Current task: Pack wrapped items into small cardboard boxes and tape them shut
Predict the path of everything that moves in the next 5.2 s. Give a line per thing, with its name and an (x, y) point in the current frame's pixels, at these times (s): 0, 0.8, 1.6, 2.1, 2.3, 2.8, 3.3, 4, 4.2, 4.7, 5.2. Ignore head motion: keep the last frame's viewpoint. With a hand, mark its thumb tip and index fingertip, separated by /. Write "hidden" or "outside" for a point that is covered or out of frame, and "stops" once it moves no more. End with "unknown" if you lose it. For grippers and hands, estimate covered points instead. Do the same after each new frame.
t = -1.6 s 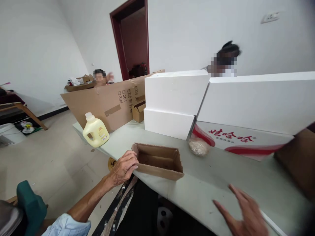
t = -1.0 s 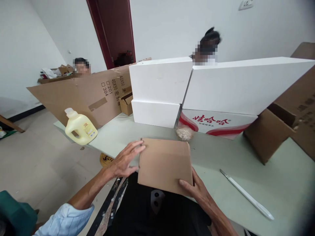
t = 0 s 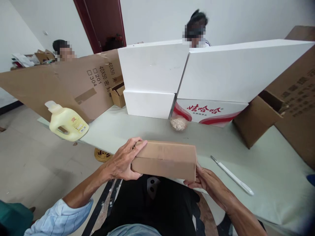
small brown cardboard box: (165, 160) (162, 147) (162, 150) (162, 154) (162, 155) (162, 154) (161, 152) (163, 151) (160, 152) (158, 152) (157, 153)
white utility knife: (233, 176) (223, 167) (186, 151) (172, 145) (170, 145) (170, 145) (199, 147) (221, 169) stops
strip of clear tape: hidden (155, 143) (155, 143) (155, 143) (155, 143) (155, 143) (155, 143) hidden hidden hidden (166, 141)
left hand: (139, 171)/(148, 141) (143, 159)/(147, 138) (143, 164)/(144, 149) (142, 168)/(145, 152) (142, 169)/(145, 152) (142, 168)/(144, 153) (141, 166)/(144, 149) (148, 163)/(155, 143) (151, 157)/(158, 141) (156, 140)/(160, 138) (160, 141)/(160, 143)
right hand: (193, 163)/(182, 170) (218, 164)/(222, 163) (188, 153)/(188, 158) (170, 144)/(177, 150) (168, 144)/(178, 150) (166, 143)/(183, 151) (199, 146)/(209, 152) (199, 154)/(198, 147) (181, 154)/(183, 145) (174, 151)/(175, 146) (173, 150)/(172, 147)

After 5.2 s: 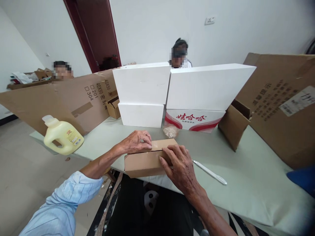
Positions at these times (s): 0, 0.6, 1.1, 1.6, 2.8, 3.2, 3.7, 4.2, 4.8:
small brown cardboard box: (149, 159) (149, 159) (150, 160) (151, 161) (153, 154) (153, 152) (154, 154) stops
strip of clear tape: (154, 146) (152, 144) (151, 138) (149, 129) (162, 125) hidden hidden hidden hidden
left hand: (152, 147)/(152, 149) (151, 142)/(149, 146) (149, 137)/(148, 141) (149, 129)/(146, 132) (160, 129)/(164, 126) (146, 149)/(151, 145) (151, 147)/(155, 149) (152, 145)/(154, 150) (144, 149)/(149, 144)
right hand: (163, 155)/(162, 152) (160, 154)/(159, 144) (160, 155)/(159, 146) (162, 159)/(161, 150) (166, 154)/(164, 144) (163, 148)/(160, 141) (163, 147)/(160, 148) (164, 147)/(161, 149) (163, 149)/(160, 148)

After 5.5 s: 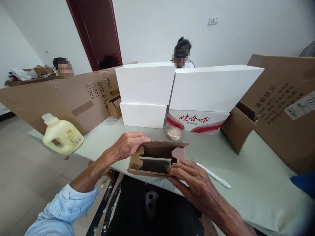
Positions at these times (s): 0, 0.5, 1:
left hand: (142, 140)/(153, 143) (137, 150)/(148, 156) (128, 177)/(137, 151)
right hand: (170, 174)/(168, 178) (168, 177)/(167, 179) (189, 174)/(189, 165)

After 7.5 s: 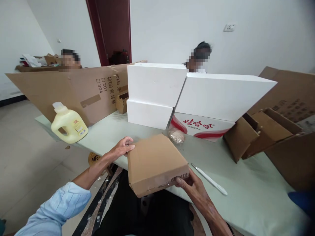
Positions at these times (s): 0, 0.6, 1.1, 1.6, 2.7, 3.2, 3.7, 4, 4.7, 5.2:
small brown cardboard box with torn flap: (157, 164) (159, 161) (159, 157) (160, 157) (159, 157) (159, 157) (157, 156) stops
white utility knife: (210, 180) (210, 180) (201, 173) (188, 156) (163, 150) (172, 150) (200, 172) (207, 180) stops
left hand: (137, 146)/(134, 142) (138, 180)/(140, 147) (135, 169)/(140, 148) (138, 169)/(142, 149) (138, 171)/(143, 149) (138, 170)/(143, 148) (135, 171)/(144, 145) (142, 166)/(147, 144) (153, 142)/(158, 143) (158, 153)/(155, 150)
right hand: (177, 175)/(175, 163) (185, 165)/(180, 176) (203, 177)/(205, 178) (197, 162)/(192, 159) (174, 151)/(177, 156) (186, 150)/(187, 158) (201, 172)/(201, 171) (192, 165)/(191, 157) (161, 156)/(162, 156) (160, 153)/(164, 160)

